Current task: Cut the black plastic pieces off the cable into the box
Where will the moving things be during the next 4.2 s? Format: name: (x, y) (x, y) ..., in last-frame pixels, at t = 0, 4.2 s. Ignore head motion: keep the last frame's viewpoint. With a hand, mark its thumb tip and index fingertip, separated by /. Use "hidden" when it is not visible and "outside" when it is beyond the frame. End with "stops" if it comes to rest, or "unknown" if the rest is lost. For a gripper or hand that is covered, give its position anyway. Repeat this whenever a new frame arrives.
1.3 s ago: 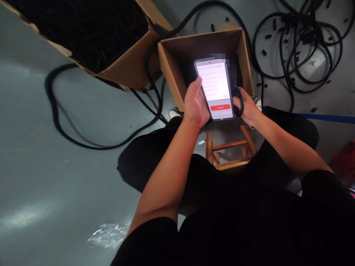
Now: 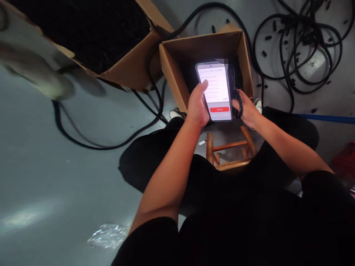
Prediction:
left hand: (200, 73)/(215, 79) (204, 81)/(216, 93)

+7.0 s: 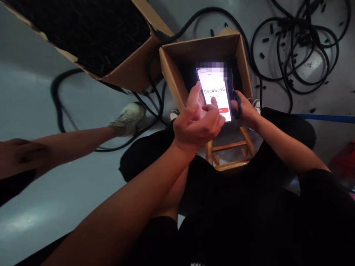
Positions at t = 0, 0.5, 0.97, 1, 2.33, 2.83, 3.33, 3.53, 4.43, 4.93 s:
black smartphone: hidden hidden (212, 91) (212, 90) outside outside outside hidden hidden hidden
black scissors: (236, 99) (238, 96) (238, 94) (238, 94) hidden hidden (272, 128) (269, 100) (229, 86) (228, 90)
long black cable: (160, 120) (160, 120) (160, 120) (160, 120) (160, 120) (160, 120) (160, 120) (160, 120) (196, 71) (204, 78)
right hand: (220, 97)/(227, 96) (224, 94)/(230, 93) (224, 90)/(230, 89) (224, 90)/(230, 88) unknown

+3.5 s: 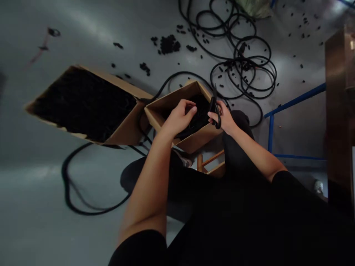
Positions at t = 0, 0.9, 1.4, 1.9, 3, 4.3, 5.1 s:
black scissors: (215, 108) (191, 111) (191, 113) stops
long black cable: (145, 155) (164, 110) (172, 112) (173, 114) (169, 119) (172, 117) (170, 121)
left hand: (198, 106)/(197, 104) (169, 109)/(169, 112) (176, 110)/(178, 113) (177, 112)/(174, 113) (170, 108)/(177, 118) (175, 108)/(174, 113) (176, 109)/(175, 118)
right hand: (201, 111)/(212, 104) (196, 119)/(191, 112) (195, 120)/(190, 114) (194, 122)/(190, 118) (188, 122)/(188, 115) (192, 120)/(194, 114) (190, 122)/(190, 115)

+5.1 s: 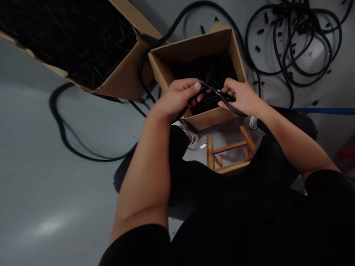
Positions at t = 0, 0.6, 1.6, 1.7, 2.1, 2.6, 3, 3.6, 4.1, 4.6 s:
long black cable: (194, 96) (195, 98) (198, 91) (199, 90) (204, 88) (199, 100) (199, 103) (197, 102) (195, 90) (196, 89)
left hand: (208, 82)/(202, 94) (211, 90)/(205, 101) (204, 77)/(197, 84) unknown

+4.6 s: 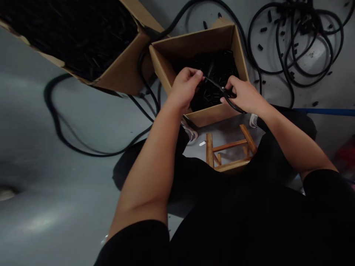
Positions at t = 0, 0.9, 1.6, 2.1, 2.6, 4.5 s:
long black cable: (199, 84) (199, 92) (207, 89) (197, 85) hidden hidden
left hand: (204, 73)/(200, 76) (210, 74)/(208, 90) (216, 94)/(208, 89) (202, 66)/(193, 78) unknown

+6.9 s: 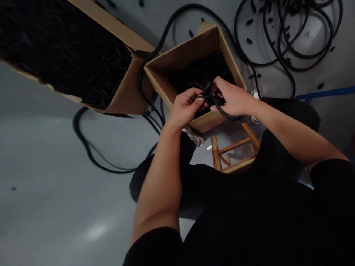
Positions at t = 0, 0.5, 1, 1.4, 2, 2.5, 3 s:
long black cable: (201, 98) (194, 106) (193, 103) (194, 96) (195, 110) (196, 98) (197, 104)
left hand: (206, 98)/(203, 100) (199, 91)/(198, 101) (191, 85)/(184, 89) (201, 90)/(195, 94) (201, 91)/(200, 104) (205, 95)/(200, 99) (197, 86)/(196, 91)
right hand: (215, 109)/(211, 92) (219, 103)/(215, 99) (218, 106)/(213, 98) (216, 104)/(215, 95) (213, 107)/(214, 99) (213, 106)/(215, 97) (213, 109)/(214, 99)

